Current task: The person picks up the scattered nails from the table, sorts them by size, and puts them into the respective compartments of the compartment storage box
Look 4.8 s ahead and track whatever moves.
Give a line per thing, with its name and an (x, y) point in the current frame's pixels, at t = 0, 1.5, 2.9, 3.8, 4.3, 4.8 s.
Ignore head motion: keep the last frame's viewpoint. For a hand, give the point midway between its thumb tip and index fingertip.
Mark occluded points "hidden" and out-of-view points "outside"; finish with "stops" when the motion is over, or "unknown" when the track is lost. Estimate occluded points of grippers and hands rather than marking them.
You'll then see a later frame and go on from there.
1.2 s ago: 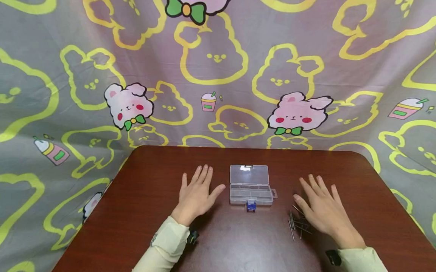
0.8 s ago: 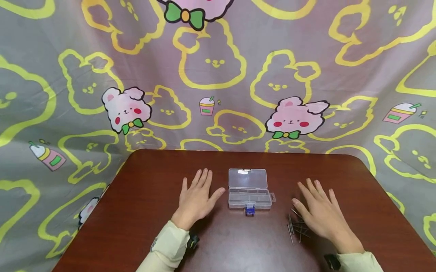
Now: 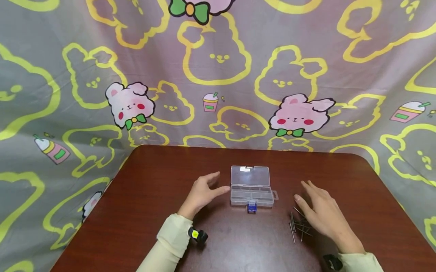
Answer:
long metal nail: (298, 212) (298, 212) (300, 211) (294, 199) (285, 196) (277, 192)
left hand: (225, 180) (234, 193) (235, 196) stops
right hand: (299, 189) (304, 203) (309, 218) (303, 202) (294, 197) (285, 192)

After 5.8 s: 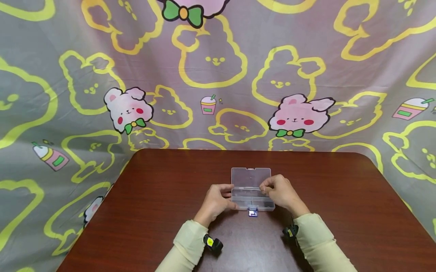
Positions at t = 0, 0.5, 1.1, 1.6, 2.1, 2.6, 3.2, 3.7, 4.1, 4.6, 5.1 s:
long metal nail: (304, 222) (304, 222) (304, 222) (304, 222) (304, 222) (304, 222) (304, 222) (304, 222) (306, 221) (305, 207) (295, 200)
right hand: (263, 190) (260, 193) (263, 190) (272, 194) (286, 201) (301, 205) (312, 210) (315, 217) (320, 219) (313, 206) (302, 200)

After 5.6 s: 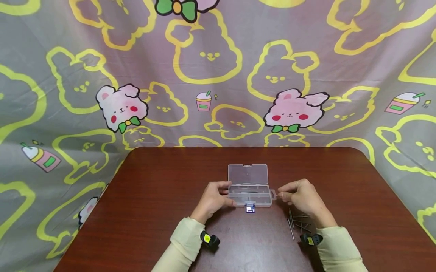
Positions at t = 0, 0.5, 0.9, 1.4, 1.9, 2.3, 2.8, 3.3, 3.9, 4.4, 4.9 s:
long metal nail: (272, 194) (259, 192) (253, 192) stops
right hand: (279, 194) (265, 194) (263, 194) (266, 192) (271, 195) (277, 199) (288, 206) (296, 213) (306, 221) stops

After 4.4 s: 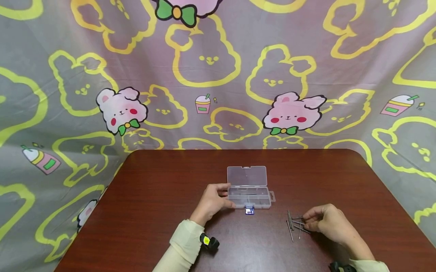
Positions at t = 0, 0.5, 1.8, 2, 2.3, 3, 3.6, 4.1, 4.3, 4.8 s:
short metal nail: (298, 219) (299, 219) (279, 203) (274, 200) (266, 199) (253, 195) (244, 195) (238, 196) (236, 198) (236, 200)
right hand: (304, 225) (306, 225) (284, 205) (280, 203) (273, 201) (260, 198) (252, 199) (246, 198) (244, 199) (241, 197)

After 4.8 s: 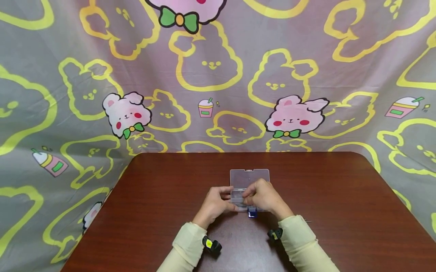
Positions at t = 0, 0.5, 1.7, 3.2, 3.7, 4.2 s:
short metal nail: hidden hidden hidden (303, 223) (302, 216) (298, 205)
right hand: (244, 200) (250, 200) (285, 214) (311, 226) (312, 221) (304, 211)

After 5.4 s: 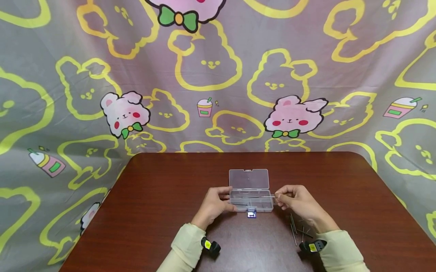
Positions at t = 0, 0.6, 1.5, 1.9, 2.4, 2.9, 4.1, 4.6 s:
short metal nail: (269, 196) (258, 197) (240, 203) (238, 204) stops
right hand: (276, 197) (263, 197) (246, 202) (243, 202) (245, 201) (258, 199) (288, 210) (296, 216)

